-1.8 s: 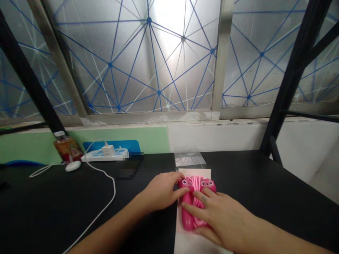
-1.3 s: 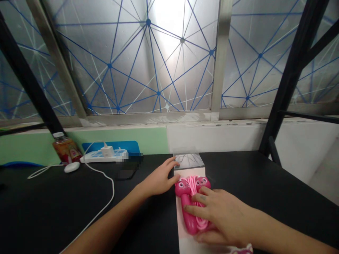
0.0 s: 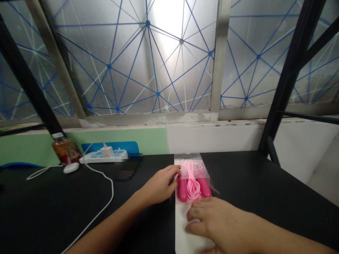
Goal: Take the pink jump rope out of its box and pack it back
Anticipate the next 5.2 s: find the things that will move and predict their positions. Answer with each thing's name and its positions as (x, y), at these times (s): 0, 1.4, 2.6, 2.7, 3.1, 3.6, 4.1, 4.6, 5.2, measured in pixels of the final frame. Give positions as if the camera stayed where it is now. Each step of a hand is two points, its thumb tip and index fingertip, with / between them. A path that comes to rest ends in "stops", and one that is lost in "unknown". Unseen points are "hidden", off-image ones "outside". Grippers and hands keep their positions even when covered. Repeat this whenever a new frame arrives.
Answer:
pink jump rope: (193, 183) (188, 171) (187, 171) (187, 171) (186, 170) (187, 171) (187, 171) (187, 172) (189, 176)
pink and white cardboard insert: (195, 206) (188, 179) (187, 179) (187, 178) (187, 178) (187, 180) (187, 179) (187, 180) (191, 188)
clear plastic box: (191, 168) (188, 175) stops
left hand: (175, 181)/(183, 179) (174, 185)/(179, 181) (173, 187)/(178, 182) (173, 186)/(178, 182) (173, 186)/(178, 182) (178, 189)/(179, 183) (178, 188)/(183, 179) (173, 189)/(182, 179) (180, 183)/(185, 178)
right hand: outside/(187, 235) (205, 186)/(200, 177) (204, 186)/(199, 183) (203, 189)/(198, 190) (200, 206)/(194, 192) (202, 186)/(196, 180) (204, 188)/(193, 180) (206, 189)/(194, 180) (205, 211)/(196, 180)

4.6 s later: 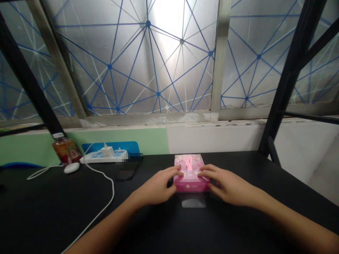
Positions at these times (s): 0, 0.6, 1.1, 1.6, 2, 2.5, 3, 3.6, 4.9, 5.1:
pink jump rope: (190, 169) (192, 174) (195, 175) (199, 201) (197, 203) (196, 202) (197, 202) (198, 196) (198, 198) (198, 193)
pink and white cardboard insert: (191, 178) (194, 186) (197, 195) (200, 215) (199, 218) (199, 218) (199, 218) (202, 210) (201, 214) (203, 207)
clear plastic box: (190, 172) (192, 171) (193, 166) (190, 159) (189, 160) (189, 160) (189, 160) (190, 159) (193, 163) (195, 166)
left hand: (177, 187)/(186, 177) (184, 180)/(188, 176) (184, 174)/(188, 168) (181, 166)/(184, 161) (184, 193)/(184, 184) (184, 192)/(182, 183) (184, 191)/(181, 184) (181, 171)/(182, 163) (180, 174)/(186, 170) (180, 177)/(187, 173)
right hand: (210, 186)/(198, 178) (210, 208)/(199, 178) (213, 232)/(211, 239) (221, 249)/(213, 247) (205, 193)/(201, 182) (206, 191)/(204, 184) (201, 195)/(198, 185) (197, 221)/(186, 201) (195, 228)/(190, 205) (196, 216)/(190, 196)

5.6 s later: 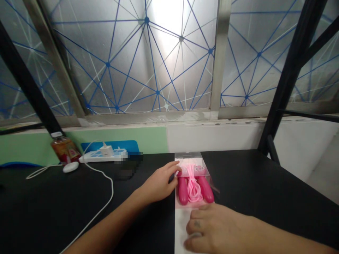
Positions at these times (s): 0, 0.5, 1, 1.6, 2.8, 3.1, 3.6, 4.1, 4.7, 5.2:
pink jump rope: (193, 185) (191, 172) (189, 170) (188, 169) (189, 170) (189, 169) (189, 168) (188, 169) (189, 171) (189, 176)
pink and white cardboard insert: (196, 208) (194, 192) (190, 180) (189, 177) (189, 178) (189, 178) (189, 177) (188, 177) (190, 179) (190, 187)
clear plastic box: (191, 167) (191, 168) (189, 172) (188, 173) (189, 174) (189, 174) (190, 172) (188, 174) (189, 174) (189, 171)
left hand: (176, 178)/(183, 173) (178, 179)/(185, 174) (182, 190)/(183, 175) (175, 185)/(181, 178) (178, 184)/(182, 181) (180, 187)/(181, 180) (180, 186)/(185, 173) (177, 186)/(183, 178) stops
right hand: outside/(187, 246) (197, 234)/(186, 211) (203, 188)/(199, 171) (208, 185)/(200, 177) (204, 187)/(199, 184) (205, 185)/(199, 178) (204, 185)/(197, 177) (205, 186)/(195, 177) (204, 182)/(197, 180) (205, 222)/(191, 202)

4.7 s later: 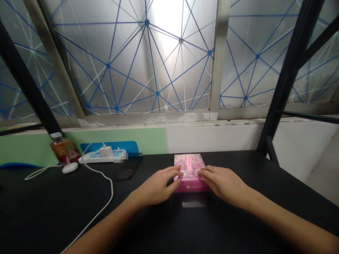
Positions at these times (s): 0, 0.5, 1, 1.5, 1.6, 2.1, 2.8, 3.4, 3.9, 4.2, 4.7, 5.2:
pink jump rope: (190, 169) (189, 173) (192, 182) (193, 196) (195, 198) (193, 199) (194, 199) (194, 198) (195, 194) (194, 191) (193, 188) (194, 180)
pink and white cardboard insert: (190, 177) (191, 184) (195, 204) (197, 213) (197, 215) (197, 215) (197, 215) (197, 215) (198, 210) (199, 207) (197, 203) (196, 203)
clear plastic box: (190, 171) (189, 168) (189, 162) (187, 157) (187, 159) (187, 159) (187, 159) (187, 159) (188, 157) (187, 158) (188, 162) (191, 164)
left hand: (181, 181)/(186, 176) (180, 181)/(185, 176) (181, 168)/(182, 163) (179, 164)/(180, 158) (178, 164)/(179, 159) (182, 188)/(180, 181) (182, 189)/(180, 182) (182, 188)/(181, 180) (178, 168)/(180, 161) (177, 169)/(179, 162) (175, 171)/(180, 168) (176, 177)/(185, 171)
right hand: (203, 179)/(197, 178) (205, 215)/(191, 197) (207, 247)/outside outside (206, 210)/(205, 215) (200, 187)/(197, 180) (200, 188)/(199, 183) (195, 207)/(189, 188) (193, 219)/(181, 200) (194, 218)/(183, 199) (191, 213)/(184, 194) (194, 242)/(185, 227)

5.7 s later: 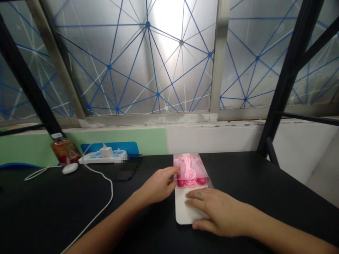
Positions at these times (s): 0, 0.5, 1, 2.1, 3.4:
pink and white cardboard insert: (193, 192) (189, 184) (188, 179) stops
clear plastic box: (190, 169) (187, 172) (188, 175) stops
left hand: (175, 181)/(183, 178) (177, 179)/(181, 179) (176, 185)/(180, 179) (175, 185)/(178, 183) (176, 186)/(182, 179)
right hand: (196, 233)/(185, 208) (201, 193)/(195, 177) (205, 187)/(201, 179) (201, 206)/(196, 192) (203, 186)/(192, 176)

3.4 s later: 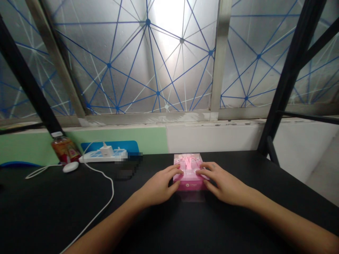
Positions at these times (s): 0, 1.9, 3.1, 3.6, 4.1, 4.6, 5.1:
pink jump rope: (189, 168) (195, 201) (193, 201) (192, 199) (194, 197) (193, 201) (194, 183)
pink and white cardboard insert: (190, 176) (198, 216) (195, 217) (194, 215) (199, 211) (196, 216) (198, 198)
clear plastic box: (189, 172) (188, 160) (186, 159) (186, 159) (187, 159) (187, 161) (192, 166)
left hand: (178, 183)/(185, 176) (179, 164)/(181, 158) (179, 190)/(180, 185) (182, 189)/(183, 182) (174, 172)/(178, 161) (176, 172)/(177, 167) (177, 179)/(184, 174)
right hand: (207, 183)/(195, 173) outside (200, 189)/(197, 182) (188, 231)/(179, 199) (195, 221)/(183, 206) (193, 240)/(185, 215) (192, 204)/(186, 189)

